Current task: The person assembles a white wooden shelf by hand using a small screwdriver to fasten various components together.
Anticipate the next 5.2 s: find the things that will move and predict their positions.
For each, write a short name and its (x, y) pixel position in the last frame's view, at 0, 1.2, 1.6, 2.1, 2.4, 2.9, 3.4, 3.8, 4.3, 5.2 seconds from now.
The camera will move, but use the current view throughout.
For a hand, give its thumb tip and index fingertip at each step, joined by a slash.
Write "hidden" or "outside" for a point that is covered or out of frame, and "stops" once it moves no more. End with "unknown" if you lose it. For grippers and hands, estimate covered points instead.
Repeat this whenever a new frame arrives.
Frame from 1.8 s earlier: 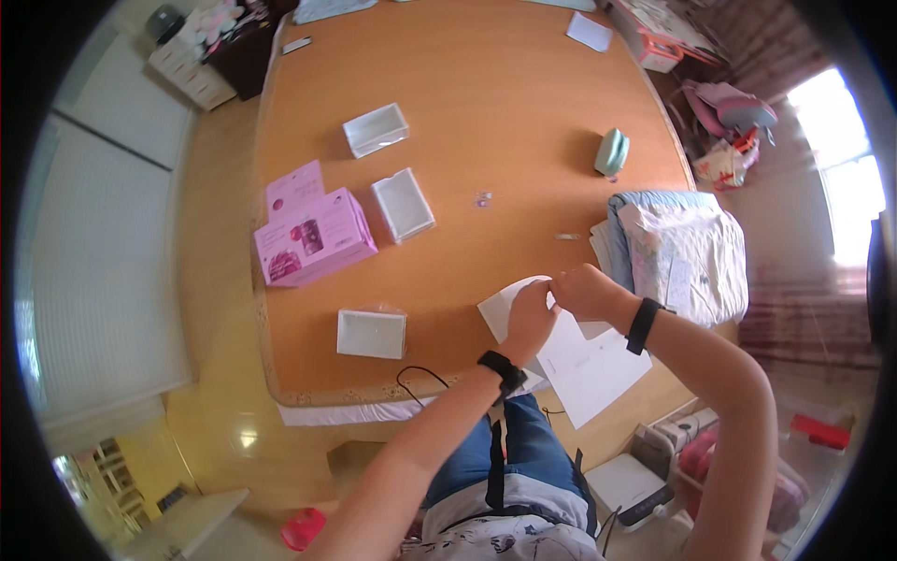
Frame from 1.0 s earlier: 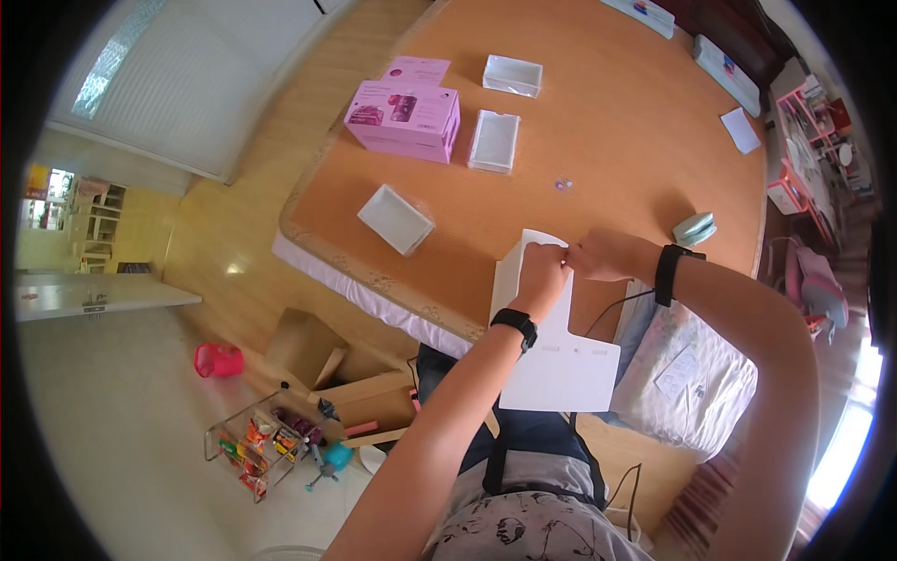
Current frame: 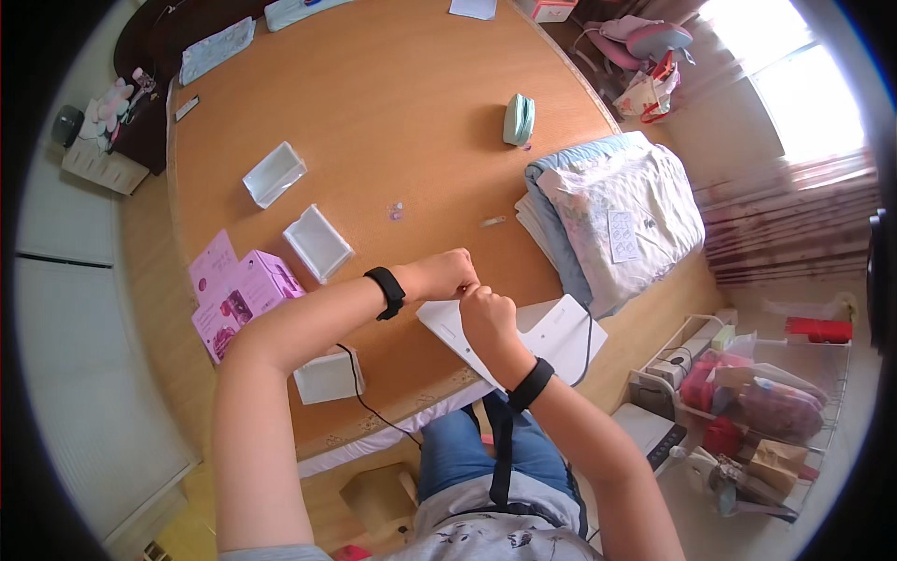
white wooden shelf: (526, 337) (522, 338) (513, 346) (494, 347) (507, 350) (513, 340) (513, 335) (510, 345) (510, 349) (498, 361)
small black screwdriver: (467, 290) hidden hidden (474, 285) (484, 288) (476, 284) (468, 279) (462, 276) (504, 273) (632, 269)
left hand: (465, 293)/(462, 295) (473, 289)/(478, 296) (457, 293)/(461, 295) (476, 294)/(468, 290) (484, 300)/(482, 294) (473, 283)/(471, 287) (474, 282)/(474, 288) (467, 282)/(462, 288) (457, 293)/(457, 272) (438, 295)/(419, 278)
right hand: (475, 303)/(477, 301) (483, 273)/(482, 269) (479, 288)/(481, 290) (478, 295)/(478, 299) (498, 298)/(502, 301) (483, 271)/(482, 268) (485, 266)/(485, 264) (480, 289)/(482, 290) (527, 272)/(530, 276) (642, 270)/(638, 275)

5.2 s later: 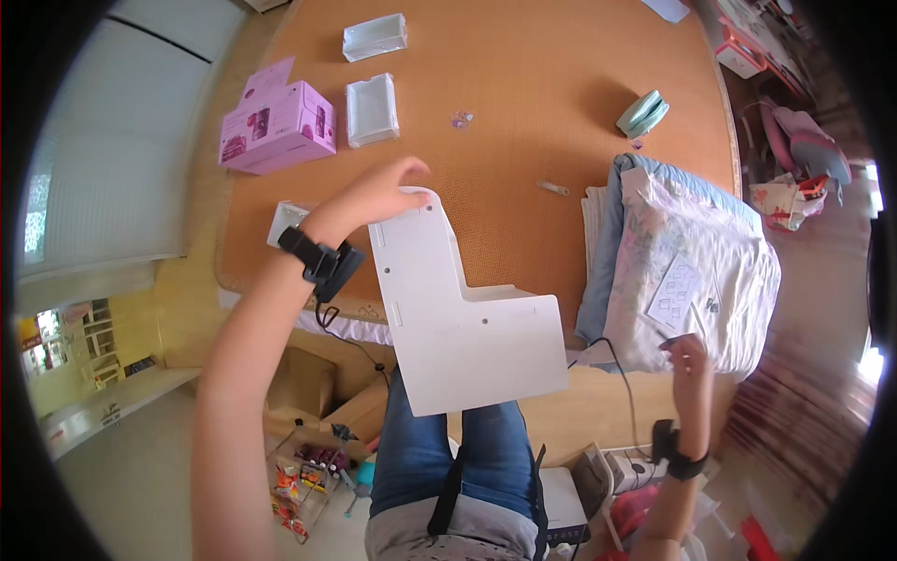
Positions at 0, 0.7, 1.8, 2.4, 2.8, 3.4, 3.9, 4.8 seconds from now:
white wooden shelf: (448, 320) (447, 335) (475, 265) (476, 271) (485, 252) (483, 245) (456, 258) (456, 258)
small black screwdriver: (664, 337) (516, 368) (408, 373) (570, 294) (575, 289) (482, 356) (384, 415) (728, 396)
left hand: (423, 197)/(419, 171) (401, 325)/(397, 305) (398, 315)/(408, 304) (418, 367)/(411, 354) (407, 363)/(406, 353) (387, 304)/(386, 292) (356, 320)/(358, 283) (654, 361)/(668, 338)
right hand: (674, 346)/(666, 349) (533, 374)/(522, 382) (413, 377)/(417, 375) (587, 299)/(586, 296) (597, 299)/(595, 291) (427, 387)/(423, 372) (412, 419)/(414, 413) (732, 404)/(731, 403)

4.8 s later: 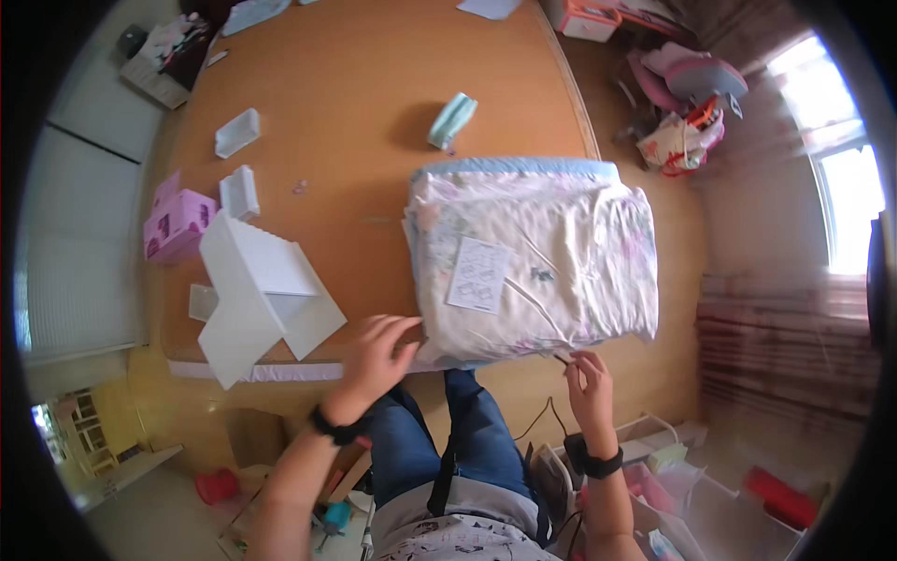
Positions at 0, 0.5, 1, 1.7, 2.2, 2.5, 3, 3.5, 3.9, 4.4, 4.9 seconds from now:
white wooden shelf: (259, 295) (259, 295) (259, 295) (259, 295) (259, 295) (259, 295) (258, 298) (247, 296) (248, 302) (243, 303) (229, 310)
small black screwdriver: (563, 360) (578, 356) (569, 343) (265, 328) (278, 327) (260, 323) (205, 310) stops
left hand: (408, 342)/(410, 317) (527, 282)/(524, 275) (490, 300)/(488, 294) (214, 333)/(213, 329) (223, 324)/(222, 320) (226, 324)/(225, 320) (228, 321)/(222, 317) (226, 320)/(214, 310) (228, 320)/(216, 310) (228, 319)/(217, 309) (220, 322)/(214, 314)
right hand: (572, 367)/(573, 367) (583, 363)/(584, 355) (576, 354)/(574, 341) (271, 317)/(269, 320) (283, 315)/(282, 320) (263, 317)/(263, 316) (209, 308)/(203, 305) (214, 312)/(208, 309) stops

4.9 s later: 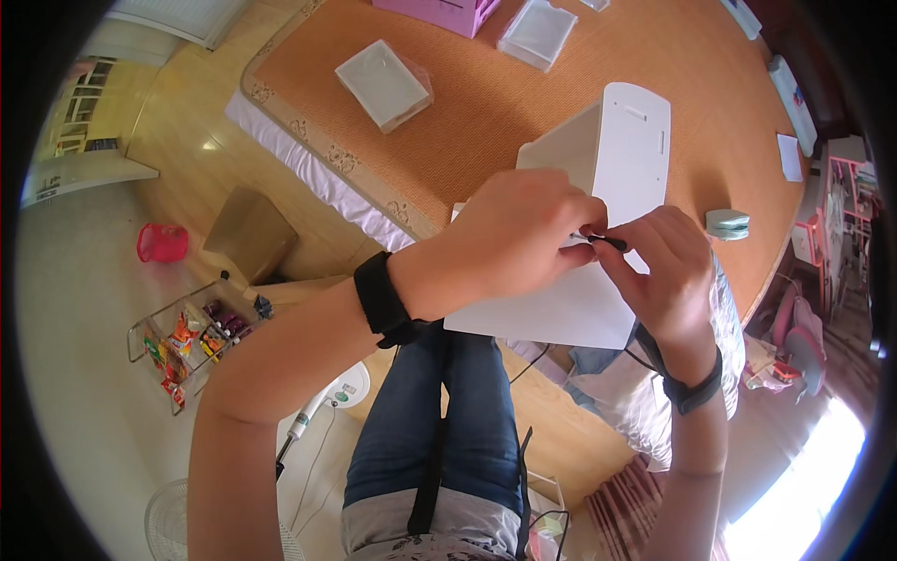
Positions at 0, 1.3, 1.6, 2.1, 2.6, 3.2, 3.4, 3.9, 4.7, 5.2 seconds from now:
small black screwdriver: (603, 240) (608, 226) (601, 230) (603, 223) (600, 226) (605, 225) (599, 239) (601, 220) (601, 234) (599, 234)
left hand: (581, 249)/(586, 230) (589, 231)/(589, 208) (597, 241)/(597, 218) (599, 230)/(598, 207) (599, 238)/(595, 215) (603, 235)/(594, 219) (602, 239)/(593, 223) (597, 232)/(591, 212) (590, 239)/(590, 223) (592, 244)/(590, 227)
right hand: (602, 247)/(618, 240) (614, 238)/(628, 228) (618, 238)/(628, 228) (618, 229)/(632, 220) (618, 233)/(631, 224) (617, 234)/(628, 228) (618, 249)/(619, 239) (616, 230)/(628, 228) (617, 245)/(628, 242) (622, 246)/(630, 243)

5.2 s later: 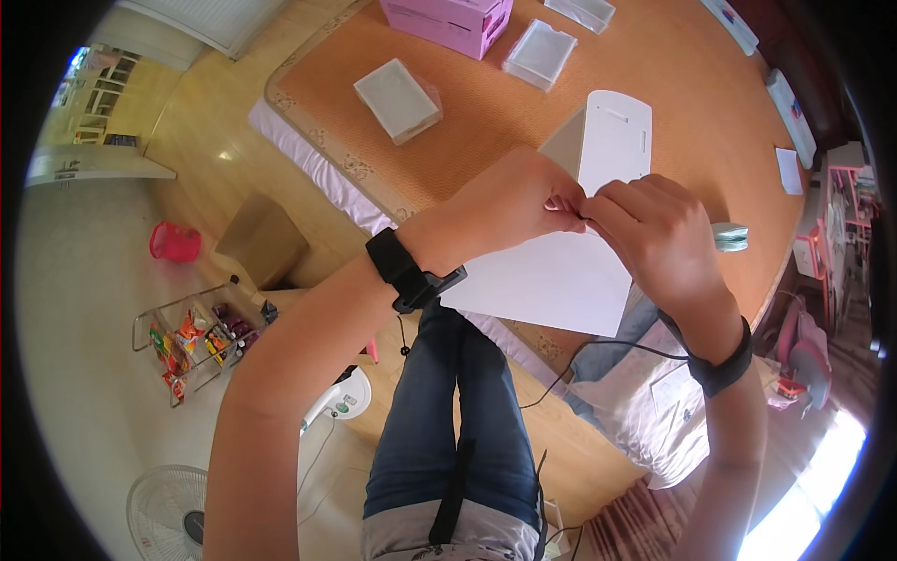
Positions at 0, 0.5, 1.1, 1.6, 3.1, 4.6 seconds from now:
white wooden shelf: (563, 241) (563, 241) (563, 241) (563, 241) (563, 241) (562, 213)
left hand: (576, 227)/(575, 213) (587, 224)/(574, 209) (581, 220)/(571, 206) (574, 222)/(573, 210) (544, 223)/(552, 215) (563, 222)/(568, 210)
right hand: (601, 222)/(606, 217) (598, 217)/(602, 208) (610, 216)/(605, 206) (587, 218)/(595, 220) (596, 371)/(588, 344) (581, 220)/(589, 230)

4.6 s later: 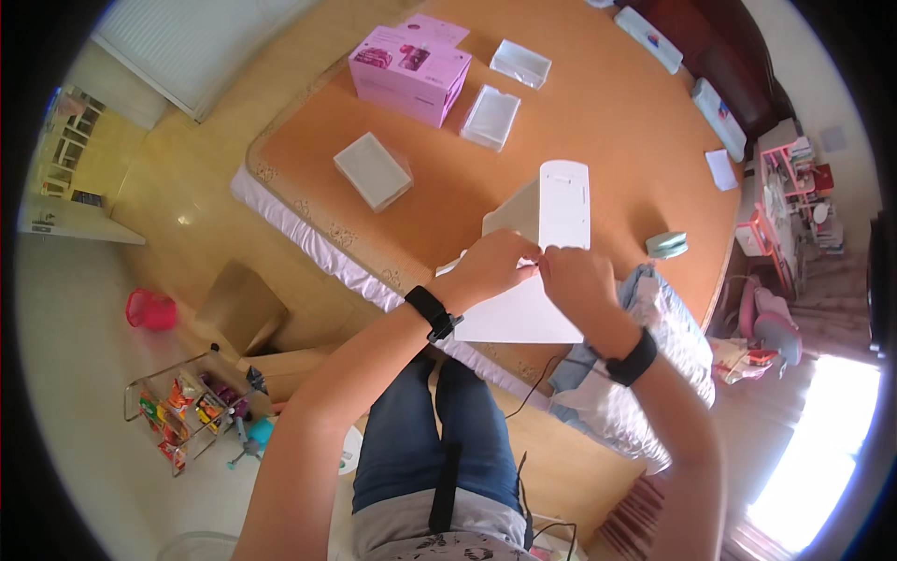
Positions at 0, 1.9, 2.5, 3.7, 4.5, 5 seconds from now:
small black screwdriver: hidden (547, 265) (549, 264) (569, 261) (564, 262) (557, 261)
left hand: (537, 266)/(538, 258) (509, 272)/(514, 249) (520, 273)/(523, 249) stops
right hand: (549, 264)/(555, 270) (555, 266)/(570, 268) (565, 265)/(570, 266) (583, 267)/(589, 265) (577, 265)/(580, 260) (574, 264)/(575, 260)

